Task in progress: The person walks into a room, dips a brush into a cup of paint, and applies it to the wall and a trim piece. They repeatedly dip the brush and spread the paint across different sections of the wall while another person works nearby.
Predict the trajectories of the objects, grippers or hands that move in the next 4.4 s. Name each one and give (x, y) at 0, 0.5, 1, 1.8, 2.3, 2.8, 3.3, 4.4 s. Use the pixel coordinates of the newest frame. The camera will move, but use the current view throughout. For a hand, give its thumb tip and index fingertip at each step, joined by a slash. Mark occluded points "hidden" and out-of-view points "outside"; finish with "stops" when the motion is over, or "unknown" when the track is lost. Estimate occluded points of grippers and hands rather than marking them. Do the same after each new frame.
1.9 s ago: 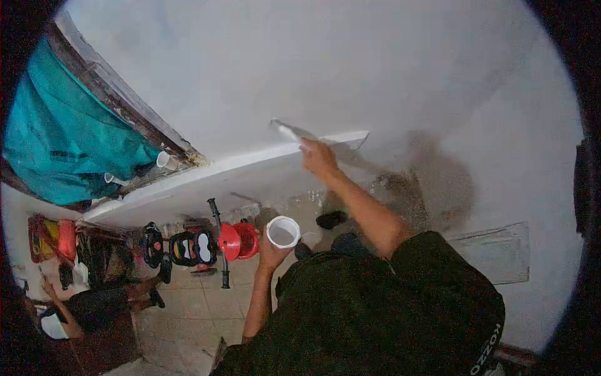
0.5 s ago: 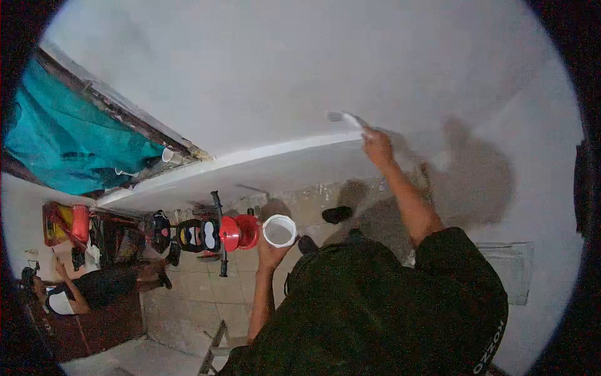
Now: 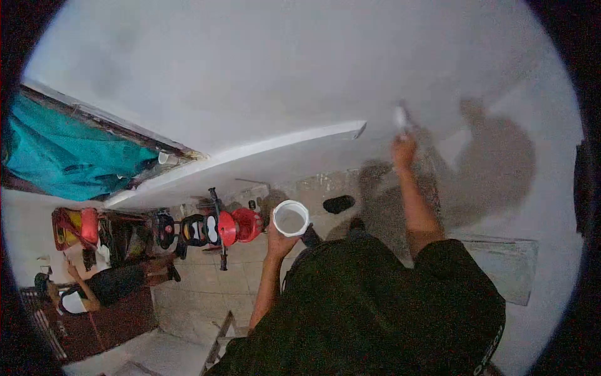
white paintbrush: (402, 122) (286, 137) (418, 129) (334, 129) (433, 144) (401, 189) (385, 190) (390, 181)
white plastic paint cup: (291, 218) (256, 237) (269, 227) (261, 237) (315, 196) (365, 187) (370, 192) (359, 187)
left hand: (305, 226)/(287, 205) (276, 239)/(254, 224) (288, 233)/(268, 215) (280, 239)/(259, 224) (327, 205)/(311, 183) (372, 197)/(361, 170) (379, 200)/(367, 172) (373, 202)/(353, 169)
right hand: (394, 135)/(401, 132) (296, 149)/(295, 138) (409, 134)/(416, 135) (343, 141)/(345, 135) (440, 157)/(438, 156) (416, 194)/(415, 186) (390, 193)/(390, 185) (400, 186)/(398, 175)

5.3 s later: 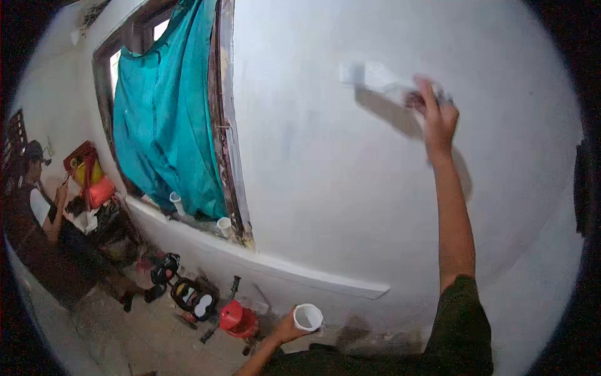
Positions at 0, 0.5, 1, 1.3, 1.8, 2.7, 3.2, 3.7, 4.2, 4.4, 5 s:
white paintbrush: (387, 81) (387, 45) (494, 98) (318, 59) (411, 71) (468, 179) (562, 106) (498, 85) (559, 119) hidden hidden
white plastic paint cup: (308, 318) (294, 306) (300, 309) (289, 311) (298, 313) (399, 320) (393, 318) (384, 323) (416, 318) (439, 317) (435, 317)
left hand: (313, 328)/(304, 305) (296, 317)/(294, 295) (302, 320)/(303, 298) (294, 322)/(292, 301) (309, 324)/(303, 302) (406, 329)/(397, 312) (401, 327)/(392, 308) (390, 330)/(383, 310) (426, 327)/(415, 310) (447, 323)/(436, 308) (446, 322)/(431, 308)
right hand: (423, 83)/(415, 81) (409, 40)/(415, 53) (496, 97)/(500, 95) (314, 69)/(319, 59) (427, 70)/(431, 68) (473, 187)/(476, 178) unknown

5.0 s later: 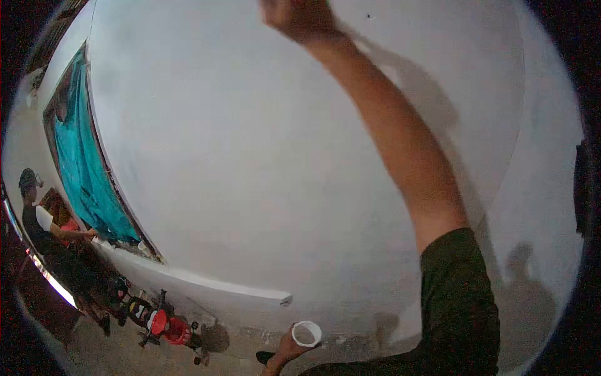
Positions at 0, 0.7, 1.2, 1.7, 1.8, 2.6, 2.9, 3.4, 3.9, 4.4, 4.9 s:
white paintbrush: (512, 58) (499, 44) (452, 26) (329, 14) (398, 17) (277, 27) (283, 42) (511, 61) (272, 158) (473, 54) (329, 200)
white plastic paint cup: (306, 334) (315, 334) (303, 341) (295, 339) (299, 337) (306, 341) (308, 344) (314, 340) (311, 345) (309, 343) (303, 342)
left hand: (319, 342)/(304, 322) (323, 345)/(313, 324) (313, 349)/(300, 330) (305, 348)/(294, 330) (310, 346)/(297, 327) (317, 350)/(303, 331) (319, 354)/(307, 334) (324, 349)/(313, 329) (316, 357)/(308, 338) (315, 354)/(307, 333) (311, 351)/(297, 329)
right hand: outside (507, 40)/(514, 38) outside outside (427, 3)/(428, 11) (260, 34)/(276, 28) (287, 41)/(299, 43) (511, 54)/(517, 55) (285, 165)/(278, 154) (488, 60)/(493, 57) (344, 218)/(343, 211)

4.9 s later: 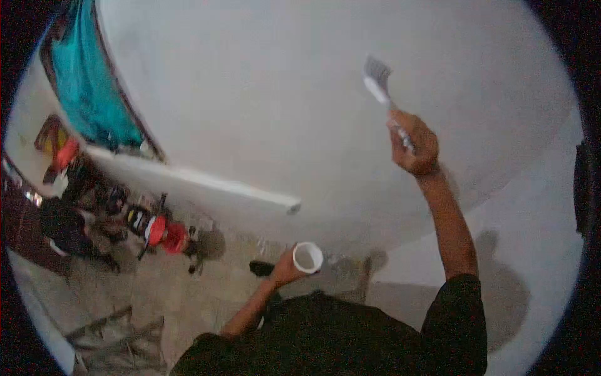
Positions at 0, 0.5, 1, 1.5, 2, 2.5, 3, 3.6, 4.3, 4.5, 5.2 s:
white paintbrush: (383, 96) (310, 218) (268, 223) (278, 247) (297, 256) (316, 257) (320, 256) (316, 256) (304, 243) (282, 251) (163, 196)
white plastic paint cup: (307, 258) (264, 257) (263, 231) (259, 252) (278, 259) (282, 260) (278, 261) (267, 265) (233, 298) (212, 324) (126, 293)
left hand: (313, 270)/(302, 242) (278, 251)/(260, 231) (275, 237)/(258, 206) (273, 263)/(255, 230) (287, 274)/(278, 242) (288, 272)/(280, 244) (286, 274)/(275, 246) (275, 276)/(260, 249) (246, 311)/(219, 280) (234, 341)/(198, 305) (138, 298)/(125, 268)
right hand: (395, 122)/(397, 113) (341, 190)/(335, 187) (274, 224)/(276, 210) (293, 242)/(289, 239) (313, 259)/(309, 250) (336, 259)/(333, 252) (343, 255)/(340, 249) (341, 249)/(340, 245) (336, 245)/(330, 239) (314, 249)/(307, 241) (172, 186)/(179, 190)

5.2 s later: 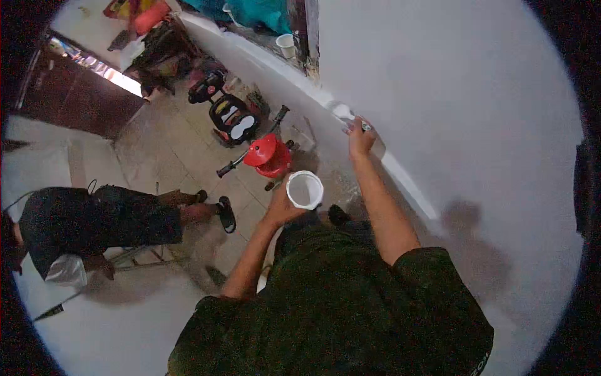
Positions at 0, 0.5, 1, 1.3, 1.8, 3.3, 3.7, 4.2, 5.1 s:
white paintbrush: (347, 116) (439, 192) (360, 91) (392, 134) (425, 172) (360, 94) (426, 178) (376, 120) (401, 139)
white plastic paint cup: (304, 190) (345, 147) (323, 144) (328, 143) (341, 140) (324, 138) (336, 137) (338, 142) (353, 136)
left hand: (323, 198)/(310, 168) (350, 157)/(346, 134) (333, 156)/(325, 133) (336, 156)/(330, 133) (347, 153)/(344, 129) (332, 151)/(329, 131) (343, 150)/(340, 130) (338, 153)/(338, 129) (355, 149)/(357, 131)
right hand: (364, 115)/(362, 118) (441, 190)/(442, 190) (366, 90)/(367, 93) (402, 138)/(406, 140) (422, 171)/(428, 168) (367, 96)/(367, 97) (428, 182)/(431, 183) (381, 122)/(384, 121) (431, 199)/(437, 195)

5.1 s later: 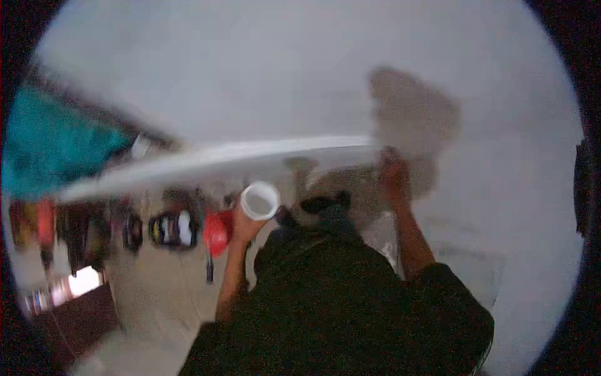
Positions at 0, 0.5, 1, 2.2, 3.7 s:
white paintbrush: (302, 153) (327, 150) (429, 195) (434, 183) (426, 213)
white plastic paint cup: (260, 201) (277, 207) (372, 199) (407, 185) hidden
left hand: (274, 212)/(258, 190) (291, 218)/(281, 198) (381, 215)/(375, 186) (404, 191)/(413, 183) unknown
right hand: (380, 159)/(382, 149) (332, 158)/(330, 146) (431, 203)/(436, 201) (436, 188)/(435, 188) (416, 219)/(420, 215)

